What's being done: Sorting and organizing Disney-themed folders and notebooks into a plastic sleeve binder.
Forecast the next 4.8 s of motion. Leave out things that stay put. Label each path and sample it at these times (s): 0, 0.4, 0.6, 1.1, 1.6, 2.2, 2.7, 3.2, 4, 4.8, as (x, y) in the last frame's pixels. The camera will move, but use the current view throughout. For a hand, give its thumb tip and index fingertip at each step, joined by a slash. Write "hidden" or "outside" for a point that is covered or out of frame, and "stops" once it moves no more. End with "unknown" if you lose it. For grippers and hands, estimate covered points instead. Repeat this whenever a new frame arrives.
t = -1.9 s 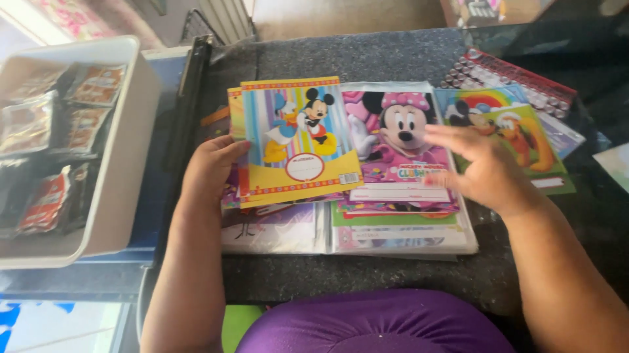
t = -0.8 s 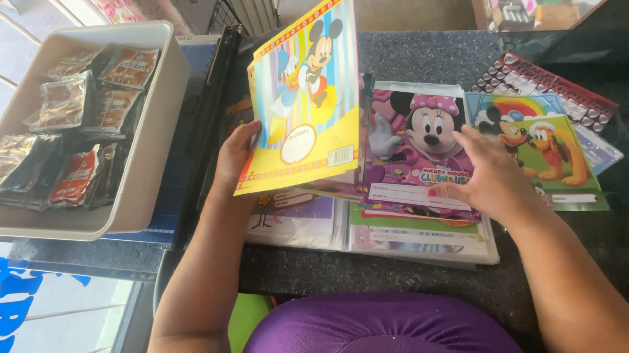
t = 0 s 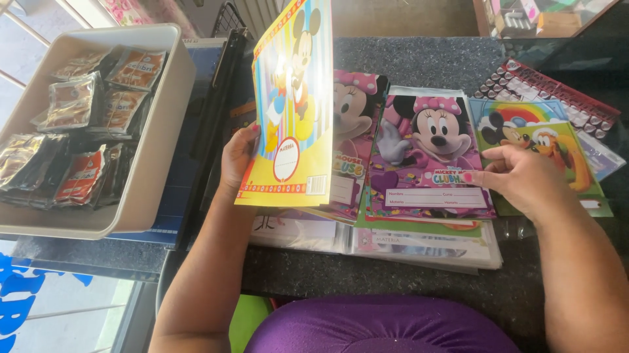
stack of yellow Mickey and Donald cover sheets: (290, 108) (295, 111) (297, 112) (282, 111) (361, 132) (304, 109) (292, 99) (296, 100) (288, 107) (285, 108)
pink Minnie Mouse cover sheet: (430, 157) (435, 156) (440, 150) (501, 86) (448, 137) hidden hidden hidden hidden hidden
green Mickey and Pluto rainbow cover sheet: (541, 152) (541, 152) (541, 152) (541, 152) (541, 152) (541, 152) (532, 155) (618, 114) (432, 159) (457, 158)
green Mickey and Pluto rainbow cover sheet: hidden hidden hidden (440, 156) (440, 156) (440, 156) (440, 156) (440, 156) hidden (446, 105)
left hand: (258, 126)/(283, 124) (260, 127)/(285, 126) (260, 127)/(281, 126) (253, 124)/(280, 119) (299, 140)/(308, 125) (256, 125)/(264, 114) (245, 119)/(256, 105) (249, 117)/(260, 107) (243, 124)/(257, 111) (244, 121)/(257, 110)
right hand: (464, 176)/(483, 160) (455, 184)/(483, 162) (483, 165)/(498, 170) (547, 125)/(557, 120) (449, 155)/(449, 150) (537, 156)/(593, 150) (521, 179)/(599, 162) outside (474, 165)/(488, 167) (499, 166)/(511, 156)

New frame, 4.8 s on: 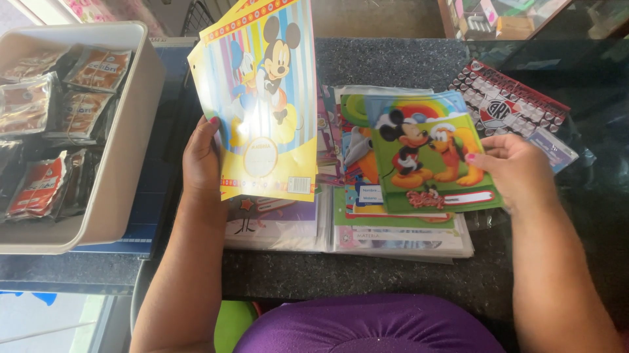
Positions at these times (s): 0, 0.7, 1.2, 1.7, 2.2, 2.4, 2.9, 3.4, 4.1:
stack of yellow Mickey and Donald cover sheets: (259, 106) (272, 107) (259, 109) (275, 109) (297, 117) (284, 114) (293, 117) (277, 163) (265, 164)
green Mickey and Pluto rainbow cover sheet: (430, 152) (511, 105) (501, 104) (501, 103) (471, 86) (414, 67) (361, 55) (290, 64) (258, 70)
green Mickey and Pluto rainbow cover sheet: (418, 100) (453, 69) (437, 65) (443, 56) hidden hidden hidden (206, 63) (176, 67)
orange Mickey Mouse Clubhouse cover sheet: (362, 157) (362, 157) (362, 157) (362, 157) (362, 157) (362, 157) (362, 157) (362, 157) (415, 146)
left hand: (217, 121)/(231, 109) (224, 122)/(238, 112) (219, 120)/(236, 110) (224, 123)/(240, 112) (237, 121)/(246, 114) (239, 121)/(246, 113) (254, 122)/(257, 113) (244, 121)/(247, 112) (223, 118)/(227, 101)
right hand: (468, 160)/(479, 149) (534, 133)/(543, 126) (531, 127)/(541, 123) (530, 130)/(540, 121) (505, 120)/(518, 107) (472, 90)/(486, 83) (419, 68)/(427, 59) (396, 80)/(401, 63) (444, 143)/(459, 142)

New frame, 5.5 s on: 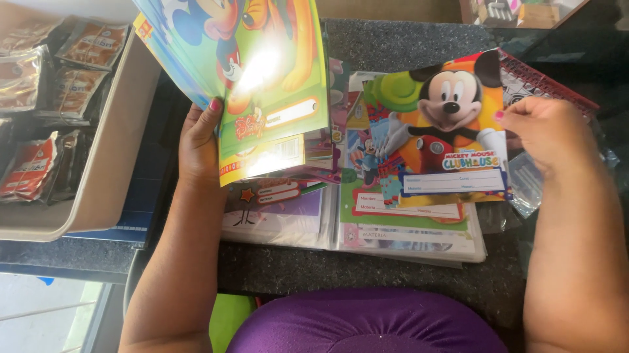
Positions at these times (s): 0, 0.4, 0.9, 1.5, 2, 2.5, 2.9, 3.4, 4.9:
stack of yellow Mickey and Donald cover sheets: (261, 160) (256, 161) (253, 160) (253, 164) (251, 160) (283, 169) (260, 99) (237, 79) (257, 85)
green Mickey and Pluto rainbow cover sheet: (260, 54) (254, 51) (251, 48) (253, 49) (243, 47) (287, 57) (338, 94) (327, 86) (374, 109)
green Mickey and Pluto rainbow cover sheet: hidden hidden hidden hidden hidden (187, 21) (278, 62) (253, 47) (286, 59)
orange Mickey Mouse Clubhouse cover sheet: (447, 129) (487, 107) (440, 133) (470, 110) (535, 63) (551, 57) (481, 59) (485, 65) (434, 177)
orange Mickey Mouse Clubhouse cover sheet: hidden (418, 154) (418, 154) (452, 180) (477, 142) (487, 133) (416, 140) (418, 134) hidden
left hand: (219, 103)/(225, 82) (216, 103)/(223, 80) (215, 101)/(219, 76) (214, 102)/(219, 78) (214, 103)/(219, 80) (235, 111)/(239, 93) (276, 121)/(277, 108) (263, 115)/(265, 104) (291, 116)/(287, 110)
right hand: (496, 116)/(500, 119) (534, 99)/(537, 100) (478, 123)/(485, 132) (492, 117)/(496, 109) (547, 86)/(559, 67) (567, 77)/(571, 63) (504, 87)/(517, 65) (515, 83)/(532, 63) (421, 120)/(419, 110)

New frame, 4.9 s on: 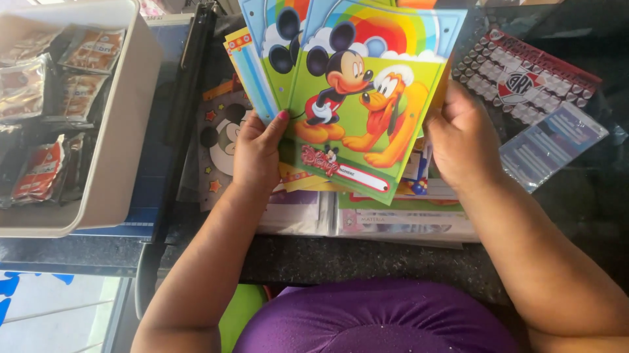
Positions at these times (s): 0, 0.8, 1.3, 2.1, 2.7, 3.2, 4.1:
stack of yellow Mickey and Donald cover sheets: (251, 78) (288, 14) (325, 76) (211, 0) (212, 36) (174, 35) (164, 40)
pink Minnie Mouse cover sheet: hidden hidden (437, 4) (369, 52) (338, 73) (324, 78) (325, 88)
green Mickey and Pluto rainbow cover sheet: (369, 96) (469, 49) (466, 121) (351, 42) (298, 26) (270, 35) (267, 33)
green Mickey and Pluto rainbow cover sheet: (278, 51) (314, 15) (463, 48) outside outside outside (178, 7)
orange Mickey Mouse Clubhouse cover sheet: (425, 157) (348, 129) hidden hidden hidden hidden hidden
binder with clear plastic sleeves: (330, 211) (330, 211) (330, 211) (330, 211) (330, 211) (320, 153) (310, 157)
left hand: (286, 108)/(283, 102) (327, 60)/(310, 22) (346, 100)/(344, 83) (266, 61)/(264, 39) (249, 68)/(248, 61) (222, 72)/(225, 61) (213, 69)/(212, 59)
right hand: (414, 103)/(412, 93) (493, 65)/(506, 29) (482, 54)/(493, 8) (475, 99)/(450, 63) (390, 86)/(390, 64) (400, 57)/(404, 60) (402, 64)/(403, 55)

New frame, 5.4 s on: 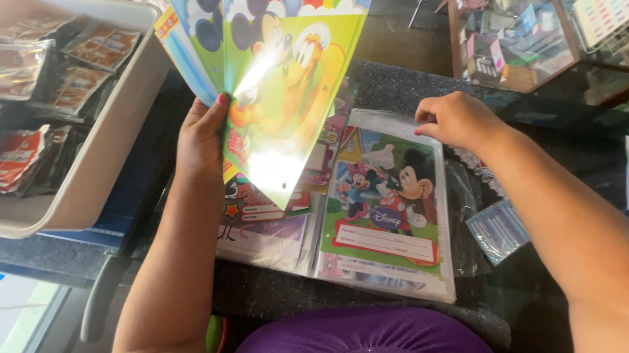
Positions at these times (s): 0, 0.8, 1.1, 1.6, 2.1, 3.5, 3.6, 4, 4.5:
stack of yellow Mickey and Donald cover sheets: (182, 54) (181, 59) (179, 57) (187, 57) (188, 56) (209, 117) (204, 110) (207, 107) (219, 110)
pink Minnie Mouse cover sheet: (332, 132) (329, 144) (329, 145) (325, 160) (315, 167) hidden hidden hidden hidden
green Mickey and Pluto rainbow cover sheet: (285, 83) (276, 83) (280, 80) (303, 89) (299, 92) (279, 163) (281, 156) (284, 151) (328, 154)
green Mickey and Pluto rainbow cover sheet: (204, 34) (205, 43) (205, 41) (212, 42) (214, 45) (249, 108) (247, 100) (250, 99) (259, 100)
binder with clear plastic sleeves: (319, 204) (314, 211) (317, 209) (315, 210) (314, 206) (311, 210) (313, 203) (319, 198) (326, 188)
left hand: (228, 92)/(227, 83) (223, 99)/(226, 81) (223, 99)/(226, 81) (228, 98)/(229, 86) (227, 99)/(227, 92) (217, 139)/(216, 140) (214, 136)/(211, 139) (220, 132)/(205, 134) (255, 119)/(240, 111)
right hand: (421, 131)/(422, 124) (407, 139)/(412, 138) (403, 137)/(410, 138) (405, 132)/(404, 133) (418, 147)/(415, 142) (439, 153)/(441, 157) (444, 155)/(451, 156) (444, 122)/(444, 128) (439, 104)/(433, 114)

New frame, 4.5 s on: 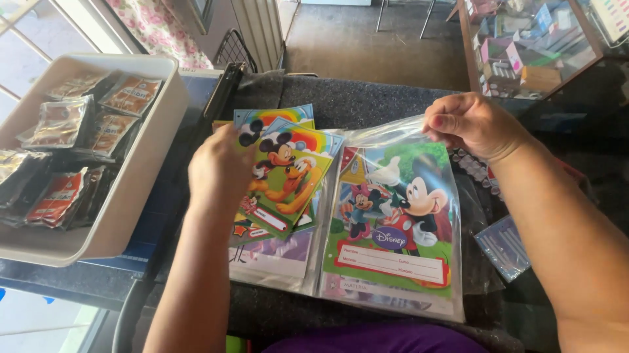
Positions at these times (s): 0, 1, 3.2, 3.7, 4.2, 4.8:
green Mickey and Minnie Disney cover sheet: (391, 216) (394, 218) hidden (358, 219) (377, 248) (377, 248)
binder with clear plastic sleeves: (324, 211) (331, 222) (322, 290) stops
left hand: (258, 149)/(245, 142) (410, 146)/(408, 148) unknown
right hand: (431, 123)/(427, 132) (406, 120)/(425, 125) (489, 273)/(488, 244) (462, 260)/(462, 223) (428, 254)/(446, 206) (388, 243)/(423, 173)

